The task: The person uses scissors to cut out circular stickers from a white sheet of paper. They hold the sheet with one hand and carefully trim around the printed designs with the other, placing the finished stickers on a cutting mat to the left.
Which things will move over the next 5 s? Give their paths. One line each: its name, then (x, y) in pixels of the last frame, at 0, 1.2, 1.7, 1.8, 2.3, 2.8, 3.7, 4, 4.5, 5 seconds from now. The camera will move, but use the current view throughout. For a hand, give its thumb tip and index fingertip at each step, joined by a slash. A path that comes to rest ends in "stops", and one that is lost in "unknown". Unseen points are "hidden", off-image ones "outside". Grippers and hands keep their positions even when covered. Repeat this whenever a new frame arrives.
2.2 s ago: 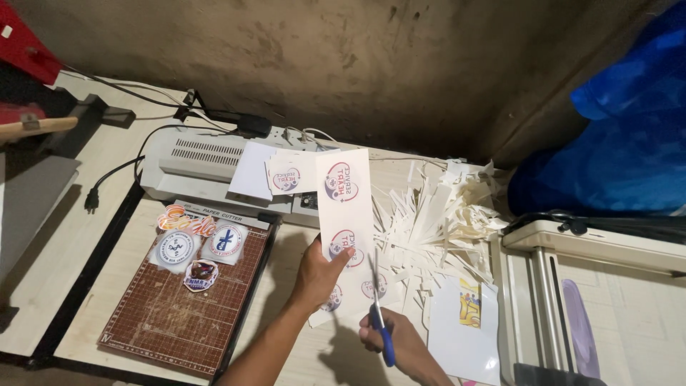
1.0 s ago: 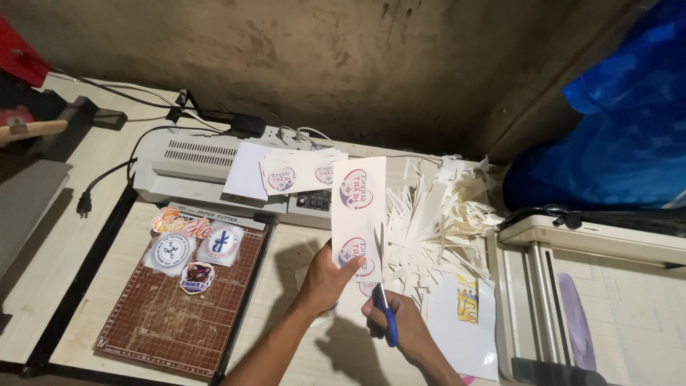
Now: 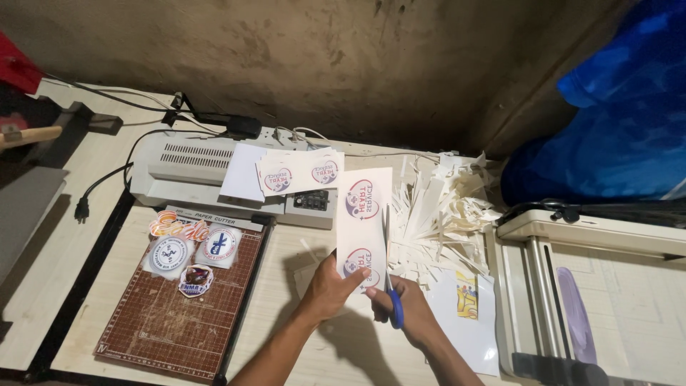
blue-handled scissors: (388, 274) (402, 260) (405, 261) (406, 261) (459, 229) (420, 242) (376, 289) (377, 287) (384, 283) (396, 274)
white sheet with two heart logos: (363, 229) (376, 245) (380, 247) (381, 247) (389, 270) (339, 259) (311, 238) (314, 237) (321, 241) (339, 243)
left hand: (369, 270)/(362, 256) (379, 287)/(375, 267) (382, 287)/(377, 266) (383, 287)/(377, 266) (366, 301)/(358, 265) (372, 274)/(361, 250) (355, 242)/(349, 226) (357, 241)/(352, 227) (365, 249)/(361, 237) (380, 255)/(377, 244)
right hand: (368, 289)/(369, 296) (382, 270)/(376, 270) (384, 267)/(379, 269) (384, 267)/(383, 274) (426, 248)/(430, 247) (389, 264)/(390, 266) (359, 309)/(364, 319) (359, 307)/(367, 319) (364, 302)/(371, 311) (377, 291)/(383, 307)

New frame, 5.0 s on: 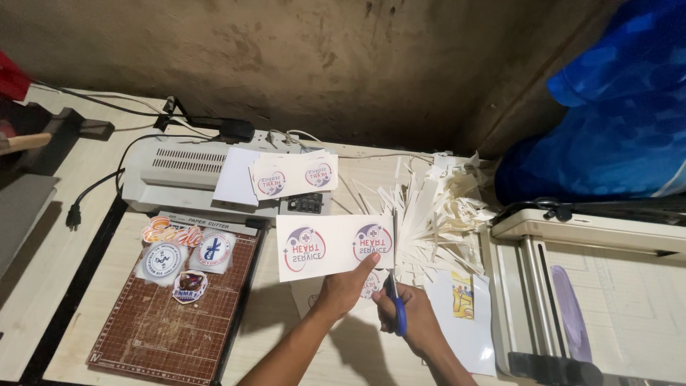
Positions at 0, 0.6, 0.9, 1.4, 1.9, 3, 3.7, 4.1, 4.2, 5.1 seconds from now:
blue-handled scissors: (393, 276) (420, 257) (402, 266) (370, 295) (370, 290) (379, 281) (387, 273) (396, 268) (398, 265) (419, 245)
white sheet with two heart logos: (336, 246) (365, 235) (351, 219) (332, 197) (334, 196) (351, 210) (361, 226) (370, 237) (371, 239) (382, 249)
left hand: (376, 257)/(374, 246) (376, 272)/(375, 256) (361, 259)/(354, 249) (345, 241)/(341, 229) (348, 239)/(344, 234) (358, 256)/(356, 242) (367, 269)/(364, 256) (376, 281)/(371, 268) (374, 283)/(374, 270) (381, 294)/(381, 271)
right hand: (374, 293)/(381, 309) (391, 275)/(396, 277) (379, 285)/(378, 284) (354, 318)/(359, 323) (355, 311)/(364, 323) (358, 299)/(367, 311) (364, 284)/(371, 298) (375, 275)/(372, 285) (376, 273)/(372, 281) (399, 260)/(397, 267)

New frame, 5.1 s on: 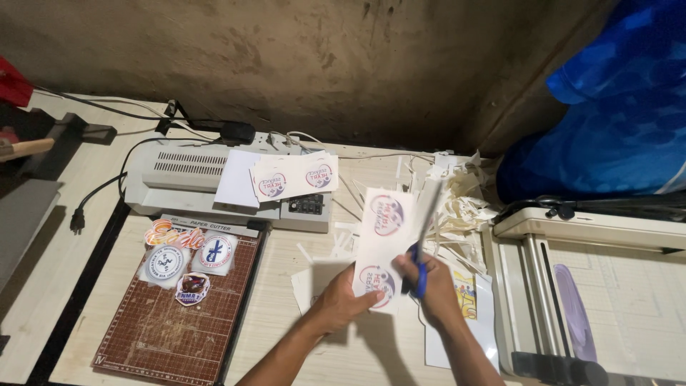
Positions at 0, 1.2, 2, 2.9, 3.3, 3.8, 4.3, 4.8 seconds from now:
blue-handled scissors: (419, 244) (407, 273) (409, 287) (408, 289) (407, 276) (390, 265) (357, 307) (360, 300)
white sheet with two heart logos: (382, 249) (287, 196) (282, 185) stops
white sheet with two heart logos: (311, 284) (311, 284) (315, 285) (323, 290) (333, 297) (295, 299) (250, 268) (253, 272)
left hand: (382, 293)/(382, 270) (269, 215)/(269, 208) (333, 316)/(332, 302) (327, 302)/(331, 305) (320, 292)/(309, 277) (361, 302)/(359, 289) (331, 253)/(326, 242) (340, 252)/(335, 238)
right hand: (399, 259)/(398, 266) (390, 289)/(390, 292) (393, 298)/(395, 304) (405, 283)/(390, 299) (388, 295)/(392, 295) (369, 286)/(374, 286) (341, 335)/(345, 332) (346, 323)/(351, 331)

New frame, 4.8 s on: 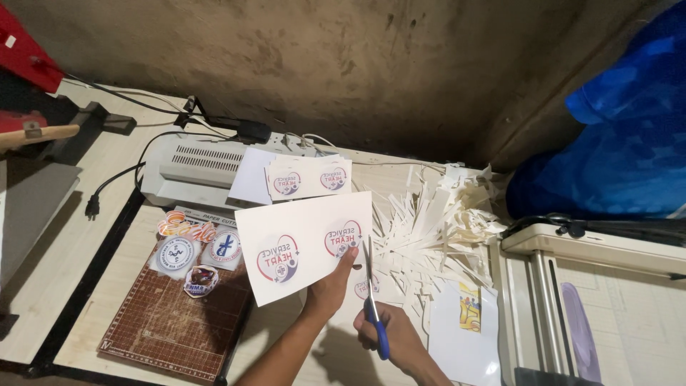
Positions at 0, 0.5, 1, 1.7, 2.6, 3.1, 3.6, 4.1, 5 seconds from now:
blue-handled scissors: (371, 299) (375, 297) (384, 287) (403, 285) (440, 263) (383, 306) (379, 294) (380, 291) (388, 283)
white sheet with two heart logos: (307, 246) (309, 244) (322, 253) (344, 248) (385, 239) (350, 194) (357, 194) (364, 200) (369, 211)
left hand: (355, 250)/(350, 236) (360, 251)/(353, 238) (368, 263)/(364, 248) (389, 268)/(384, 254) (380, 275)/(382, 262) (351, 241)/(346, 236) (358, 241)/(354, 235) (360, 246)/(354, 236) (370, 258)/(367, 243)
right hand: (356, 322)/(360, 329) (358, 318)/(364, 327) (366, 307)/(372, 316) (382, 297)/(386, 311) (410, 276)/(415, 280) (364, 329)/(368, 328) (362, 316)/(367, 322) (362, 311)/(370, 321) (367, 299)/(376, 313)

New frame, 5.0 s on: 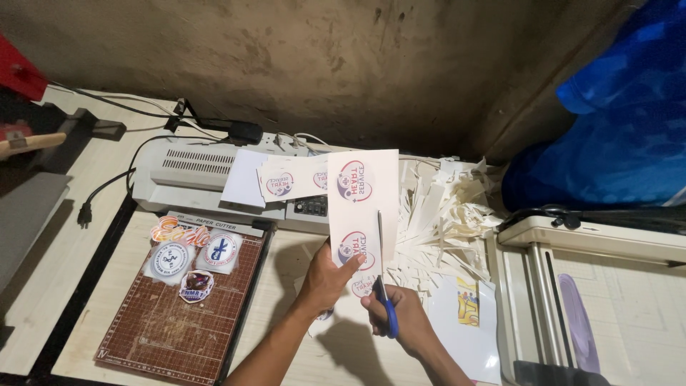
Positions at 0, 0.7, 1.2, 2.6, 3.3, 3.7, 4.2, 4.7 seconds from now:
blue-handled scissors: (383, 281) (390, 271) (402, 258) (430, 244) (369, 297) (371, 294) (382, 285) (397, 276)
white sheet with two heart logos: (361, 210) (369, 226) (377, 245) (345, 248) (305, 241) (307, 242) (325, 245) (333, 238)
left hand: (363, 257)/(360, 242) (371, 269)/(367, 256) (379, 288)/(375, 262) (359, 282)/(356, 251) (350, 245)/(347, 232) (353, 245)/(349, 232) (365, 253)/(362, 241) (371, 259)/(369, 253)
right hand: (362, 298)/(372, 312) (369, 284)/(376, 299) (382, 269)/(376, 270) (401, 262)/(406, 261) (351, 318)/(356, 324) (355, 314)/(360, 324) (363, 303)/(369, 312) (378, 293)/(380, 301)

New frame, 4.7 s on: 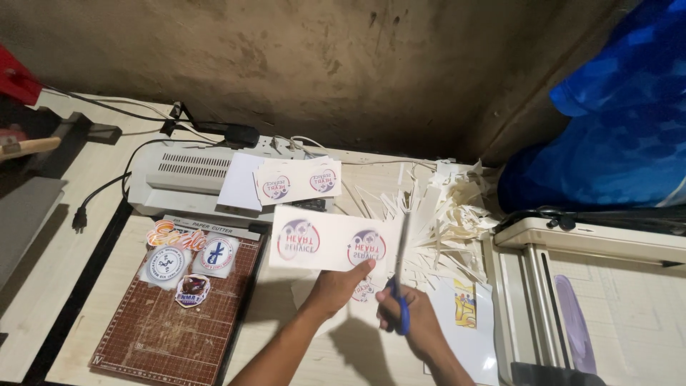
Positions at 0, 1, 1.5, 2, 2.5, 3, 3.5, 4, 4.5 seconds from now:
blue-handled scissors: (397, 277) (372, 301) (370, 296) (373, 293) (379, 286) (386, 280) (390, 274) (398, 264) (400, 263)
white sheet with two heart logos: (332, 239) (333, 204) (337, 202) (347, 209) (354, 219) (362, 228) (366, 234) (374, 244) (377, 246)
left hand: (371, 260)/(368, 254) (344, 246)/(341, 232) (347, 246)/(342, 237) (352, 252)/(348, 240) (361, 261)/(359, 244) (365, 267)/(364, 252) (370, 275)/(369, 259) (374, 286)/(376, 272) (380, 289)/(377, 272)
right hand: (378, 294)/(380, 302) (357, 325)/(360, 324) (356, 318)/(360, 325) (356, 314)/(362, 323) (360, 302)/(367, 311) (366, 295)/(373, 307) (368, 285)/(376, 300) (380, 272)/(374, 275) (378, 272)/(379, 282)

